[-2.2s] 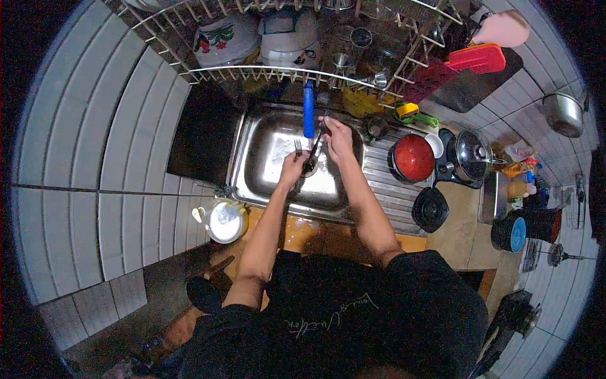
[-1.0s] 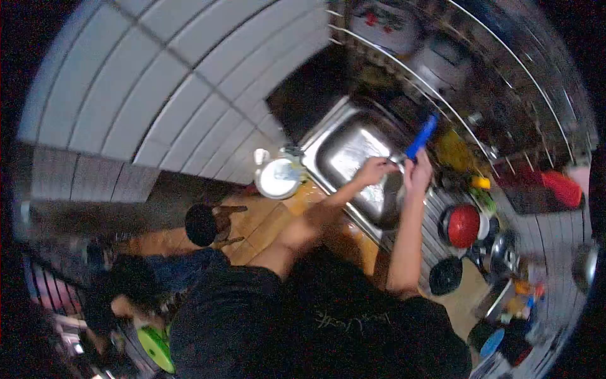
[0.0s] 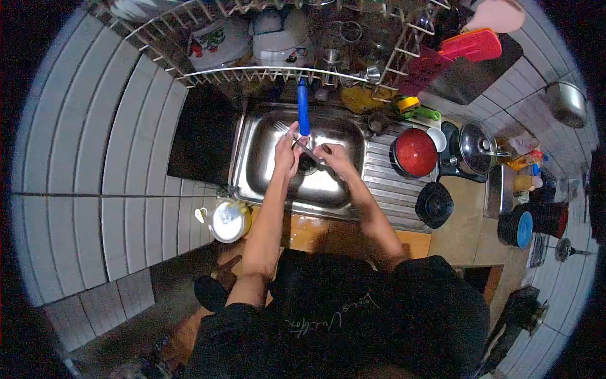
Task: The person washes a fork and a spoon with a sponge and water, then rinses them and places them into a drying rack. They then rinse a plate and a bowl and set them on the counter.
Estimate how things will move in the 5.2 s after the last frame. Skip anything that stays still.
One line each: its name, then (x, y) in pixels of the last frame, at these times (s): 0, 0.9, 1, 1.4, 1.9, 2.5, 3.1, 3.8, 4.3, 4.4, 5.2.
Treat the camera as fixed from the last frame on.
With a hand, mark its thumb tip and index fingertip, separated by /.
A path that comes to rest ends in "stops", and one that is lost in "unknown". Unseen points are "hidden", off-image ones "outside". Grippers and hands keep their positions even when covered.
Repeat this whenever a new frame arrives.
bunch of metal forks: (305, 148) (318, 159) (320, 165) (322, 171) (305, 151) (313, 153) (318, 160) (343, 160) (342, 163) (342, 160) (350, 143)
left hand: (290, 132)/(298, 127) (309, 145)/(313, 143) (308, 143)/(313, 142) (312, 146)/(317, 143) (289, 129)/(297, 133) (302, 127)/(305, 124) (317, 132)/(320, 135) (327, 137)/(334, 135) (335, 137)/(338, 134) (337, 139)/(340, 138) (342, 147)/(347, 136)
right hand: (316, 152)/(316, 153) (318, 149)/(317, 156) (319, 151)/(318, 157) (318, 151)/(318, 152) (312, 158)/(316, 161) (318, 164)/(320, 166) (316, 171)/(317, 171) (344, 140)/(337, 134) (338, 150)/(344, 149) (339, 150)/(346, 150) (357, 150)/(357, 146)

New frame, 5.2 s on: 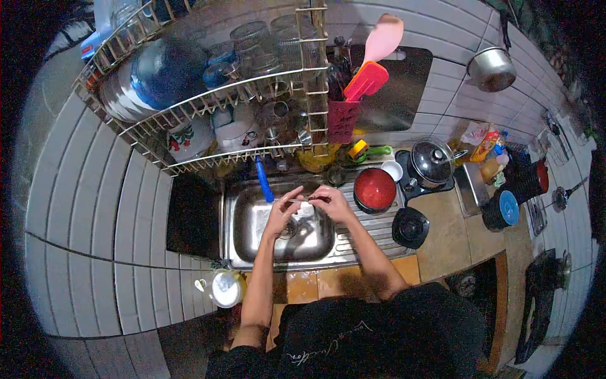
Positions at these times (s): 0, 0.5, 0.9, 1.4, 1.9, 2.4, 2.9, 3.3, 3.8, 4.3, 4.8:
bunch of metal forks: (307, 198) (407, 61) (358, 33) (348, 42) (342, 49) (339, 49) (338, 50) (338, 47) (343, 41) (371, 14) (359, 56)
left hand: (300, 203)/(303, 193) (283, 194)/(290, 197) (284, 194)/(292, 197) (281, 197)/(288, 199) (282, 196)/(289, 199) (277, 200)/(285, 202) stops
right hand: (314, 201)/(313, 198) (404, 64)/(401, 61) (356, 33)/(360, 32) (350, 43)/(355, 35) (346, 53)/(347, 38) (339, 55)/(343, 41) (339, 50)/(334, 37) (352, 50)/(345, 38) (351, 40)/(342, 36) outside (370, 43)/(370, 36)

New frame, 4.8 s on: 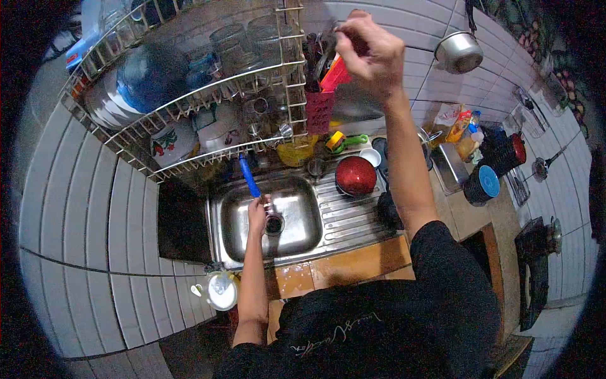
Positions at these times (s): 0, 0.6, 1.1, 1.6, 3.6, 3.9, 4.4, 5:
bunch of metal forks: (333, 47) (316, 56) (315, 47) hidden hidden hidden hidden hidden
left hand: (262, 198)/(269, 197) (262, 199)/(268, 198) (261, 195)/(269, 191) (262, 186)/(267, 184) (264, 205)/(254, 201) (265, 211)/(264, 208) (261, 194)/(267, 201) (262, 197)/(267, 201)
right hand: (343, 36)/(343, 29) (318, 64)/(321, 55) (319, 61)/(319, 53) (294, 172)/(294, 174) (272, 185)/(273, 184) (281, 212)/(281, 215) (307, 233)/(306, 234) (279, 170)/(276, 174)

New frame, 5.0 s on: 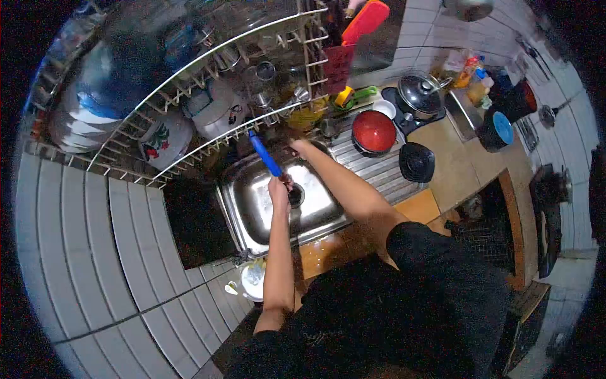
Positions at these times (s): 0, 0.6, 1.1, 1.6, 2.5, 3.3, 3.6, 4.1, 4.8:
left hand: (279, 172)/(286, 175) (280, 164)/(287, 167) (281, 162)/(288, 167) (266, 177)/(274, 178) (283, 177)/(289, 183) (295, 191)/(286, 185) (292, 195)/(290, 191) (309, 200)/(309, 199) (311, 199)/(311, 198)
right hand: (287, 137)/(285, 142) (277, 135)/(273, 135) (282, 170)/(281, 175) (271, 180)/(274, 184) (267, 132)/(266, 138) (387, 189)/(391, 192) (426, 172)/(426, 167) (507, 144)/(505, 147) (509, 137)/(511, 145)

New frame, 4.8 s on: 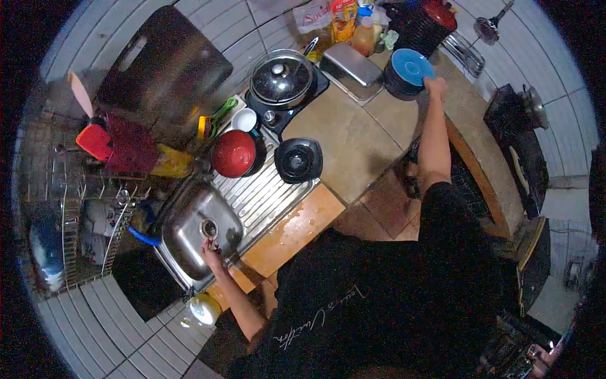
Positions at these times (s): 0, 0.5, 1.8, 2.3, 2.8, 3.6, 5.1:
blue saucer: (412, 67) (412, 67) (348, 112) (337, 117) (332, 118) stops
short stack of red-and-black bowls: (402, 81) (402, 81) (402, 81) (402, 81) (402, 81) (406, 75) (372, 149)
left hand: (205, 241)/(207, 238) (211, 245)/(213, 242) (213, 239)/(215, 236) (213, 242)/(215, 238) (216, 240)/(218, 238) (217, 238)/(220, 235) (299, 201)/(301, 199)
right hand: (425, 76)/(433, 84) (427, 77)/(432, 78) (367, 116)/(364, 114) (354, 122)/(350, 123) (350, 123)/(351, 128) (415, 81)/(418, 81) (399, 149)/(406, 150)

